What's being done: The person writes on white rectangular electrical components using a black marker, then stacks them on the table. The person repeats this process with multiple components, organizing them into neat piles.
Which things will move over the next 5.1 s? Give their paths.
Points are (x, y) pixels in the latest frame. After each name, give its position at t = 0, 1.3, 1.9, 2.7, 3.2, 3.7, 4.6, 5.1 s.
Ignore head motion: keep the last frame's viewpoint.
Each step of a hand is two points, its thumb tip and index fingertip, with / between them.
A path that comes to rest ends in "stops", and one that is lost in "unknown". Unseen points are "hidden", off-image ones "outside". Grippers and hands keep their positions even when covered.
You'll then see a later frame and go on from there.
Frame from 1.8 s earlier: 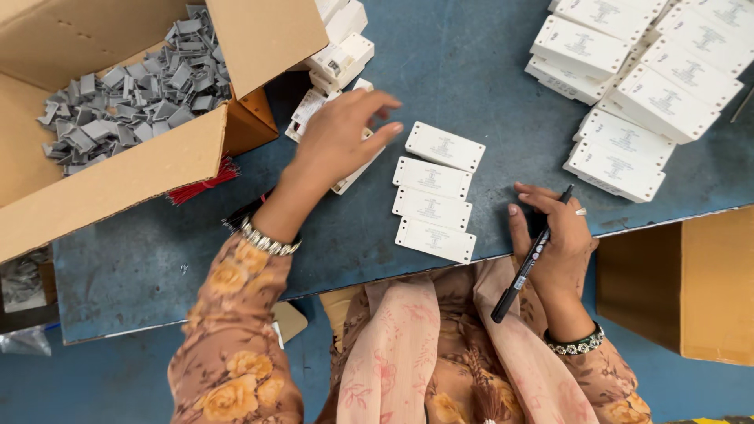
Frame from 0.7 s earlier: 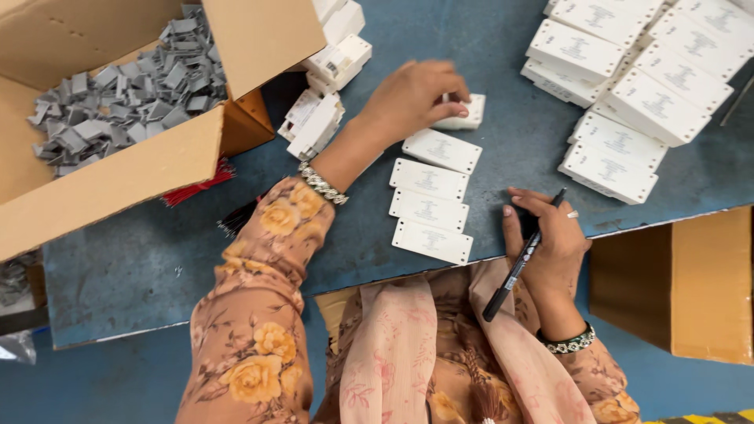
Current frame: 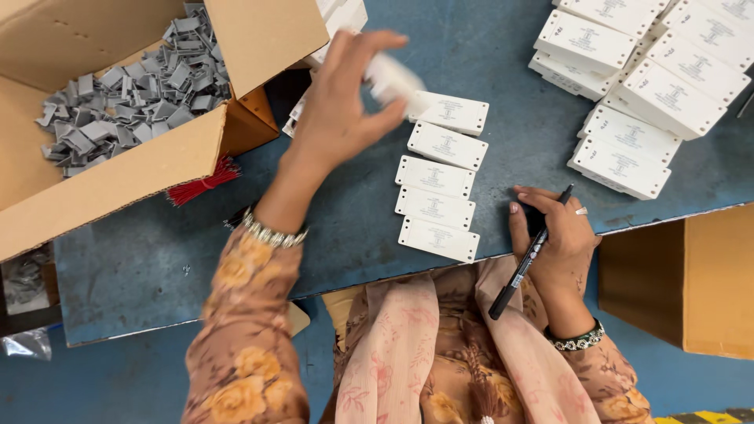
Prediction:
black marker pen: (530, 253) (480, 288) (497, 289) (495, 164) (498, 163) (501, 230) (560, 225) (495, 240)
white rectangular electrical component: (438, 239) (436, 234) (437, 227) (437, 227) (437, 227) (438, 225) (436, 225) (425, 224)
white rectangular electrical component: (434, 207) (436, 205) (432, 201) (440, 194) (440, 195) (439, 196) (443, 195) (431, 191)
white rectangular electrical component: (434, 177) (438, 174) (434, 173) (446, 167) (450, 168) (449, 168) (456, 167) (456, 167)
white rectangular electrical component: (448, 146) (450, 148) (450, 144) (456, 140) (461, 142) stops
white rectangular electrical component: (450, 113) (459, 124) (453, 117) (464, 113) (467, 115) (469, 109) stops
white rectangular electrical component: (395, 82) (473, 97) (466, 89) (475, 87) stops
left hand: (398, 106)/(393, 47) (473, 102)/(486, 75) (458, 85)/(465, 39) (427, 77)/(446, 51) (432, 82)/(448, 55) (394, 155)/(417, 110) (403, 245)/(408, 173) (399, 240)/(392, 199)
right hand: (516, 202)/(526, 200) (438, 249)/(461, 232) (453, 250)/(475, 223) (480, 110)/(493, 104) (482, 109)/(495, 102) (475, 178)/(489, 163) (482, 209)/(477, 203) (417, 234)/(422, 229)

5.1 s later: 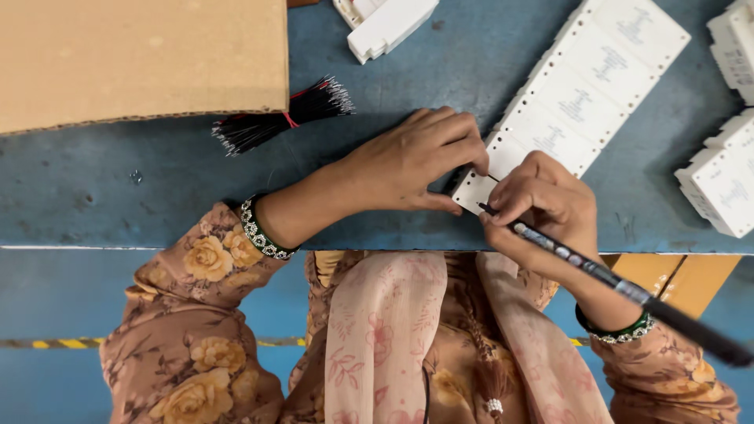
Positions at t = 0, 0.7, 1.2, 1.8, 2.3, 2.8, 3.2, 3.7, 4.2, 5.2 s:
black marker pen: (613, 283) (590, 286) (593, 288) (597, 290) (597, 290) (595, 288) (597, 289) (595, 283) (602, 276) (614, 251)
right hand: (486, 221)/(502, 222) (475, 214)/(501, 219) (478, 216)/(500, 220) (480, 222)/(502, 222) (479, 216)/(503, 220) (480, 213)/(501, 217) (480, 217)/(501, 221) (482, 208)/(500, 212) (490, 210)/(510, 216) (499, 192)/(518, 193)

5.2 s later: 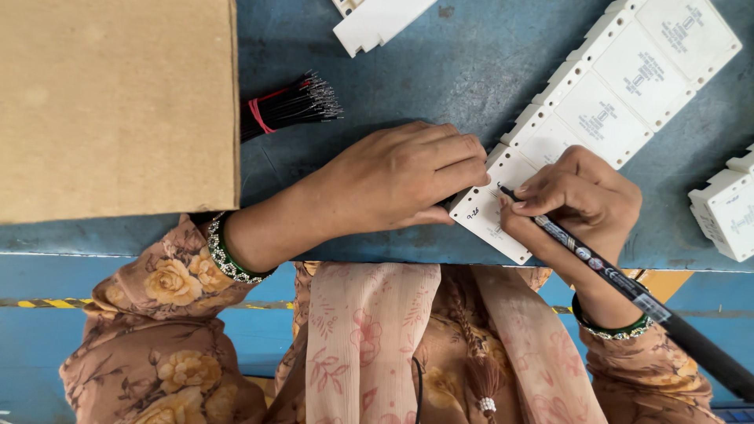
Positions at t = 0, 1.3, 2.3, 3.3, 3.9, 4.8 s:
black marker pen: (624, 287) (631, 285) (631, 282) (662, 240) (651, 238) (655, 232)
left hand: (446, 226)/(478, 181) (447, 225)/(478, 183) (448, 225)/(480, 183) (477, 156)/(513, 133) stops
right hand: (505, 204)/(527, 208) (514, 199)/(536, 213) (515, 191)/(536, 208) (537, 164)/(564, 177) stops

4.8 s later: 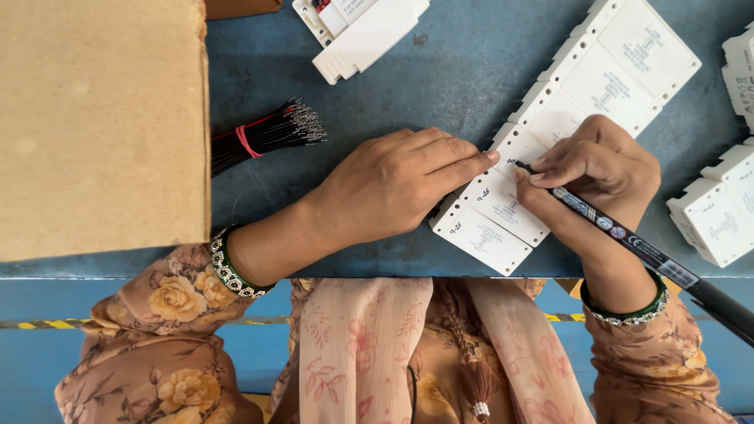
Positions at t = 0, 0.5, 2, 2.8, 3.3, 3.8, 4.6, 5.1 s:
black marker pen: (636, 245) (637, 245) (662, 219) (664, 203) (655, 195) stops
white rectangular electrical component: (564, 125) (564, 125) (564, 125) (546, 122) stops
white rectangular electrical component: (610, 91) (610, 91) (610, 91) (578, 80) stops
white rectangular electrical component: (646, 49) (646, 49) (646, 49) (628, 39) stops
left hand: (454, 176)/(490, 156) (453, 178)/(490, 158) (452, 180)/(491, 158) (472, 153)/(508, 114) stops
right hand: (521, 177)/(547, 191) (522, 172)/(546, 186) (556, 161)/(587, 175) (535, 143)/(558, 149) (535, 145)/(559, 152) (540, 145)/(561, 154) stops

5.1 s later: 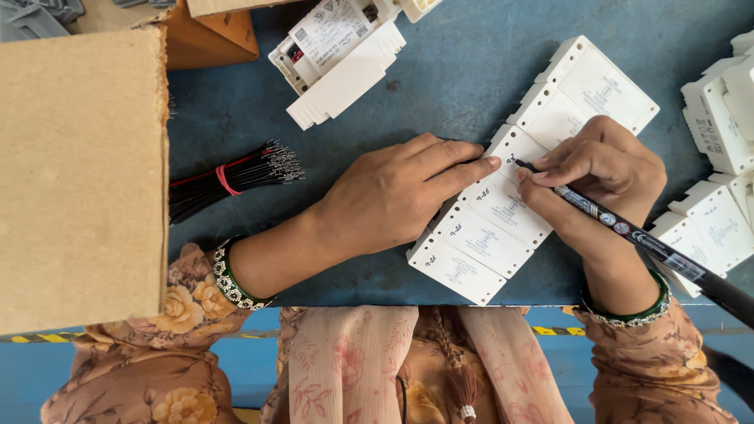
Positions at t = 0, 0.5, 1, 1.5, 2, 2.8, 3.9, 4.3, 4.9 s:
black marker pen: (637, 236) (639, 237) (662, 210) (666, 187) (662, 180) (667, 178) (669, 178) (671, 178) (728, 145)
white rectangular electrical component: (484, 240) (484, 240) (484, 240) (477, 227) stops
white rectangular electrical component: (606, 91) (606, 91) (606, 91) (586, 66) stops
left hand: (454, 192)/(492, 158) (453, 190)/(492, 159) (454, 170)/(498, 140) (474, 154)/(512, 105) (473, 145)/(514, 101) (476, 143)/(515, 101) (476, 145)/(516, 102) (475, 147)/(514, 103) (485, 132)/(528, 91)
right hand: (525, 179)/(546, 188) (525, 169)/(548, 176) (557, 152)/(583, 166) (543, 127)/(567, 139) (544, 125)/(569, 126) (551, 119)/(577, 126) (551, 117)/(577, 122) (549, 112)/(576, 119) (620, 65)/(647, 78)

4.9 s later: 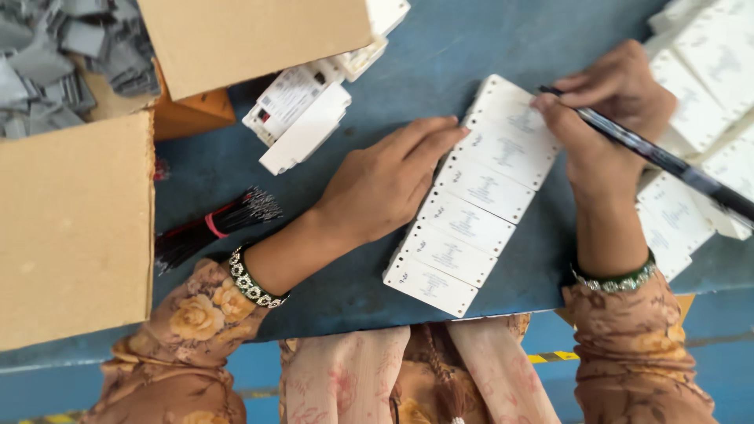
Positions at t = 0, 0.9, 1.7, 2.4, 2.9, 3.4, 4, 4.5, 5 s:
black marker pen: (650, 152) (624, 185) (613, 178) (615, 177) (615, 176) (617, 175) (627, 165) (672, 185) (558, 194)
white rectangular electrical component: (430, 284) (414, 288) (413, 287) (413, 287) (413, 287) (413, 287) (413, 287) (413, 287) (434, 287)
white rectangular electrical component: (449, 253) (432, 260) (431, 258) (431, 258) (431, 258) (431, 258) (431, 258) (431, 258) (454, 258)
white rectangular electrical component: (467, 221) (451, 230) (450, 229) (450, 229) (450, 229) (450, 229) (450, 229) (450, 229) (473, 227)
white rectangular electrical component: (485, 188) (472, 199) (473, 197) (473, 197) (473, 197) (473, 197) (473, 197) (473, 197) (492, 193)
white rectangular electrical component: (507, 153) (493, 167) (496, 163) (496, 163) (496, 163) (496, 163) (496, 163) (496, 163) (510, 154)
white rectangular electrical component: (521, 117) (510, 126) (515, 122) (515, 122) (515, 122) (515, 122) (515, 122) (515, 122) (520, 100)
left hand: (436, 164)/(465, 126) (444, 144)/(477, 112) stops
right hand: (546, 94)/(570, 102) (502, 139)/(521, 144) (503, 132)/(523, 139) (506, 129)/(525, 139) (505, 126)/(524, 135) (506, 124)/(527, 135) (526, 118)/(546, 129) (710, 114)/(670, 63) (572, 107)/(561, 105)

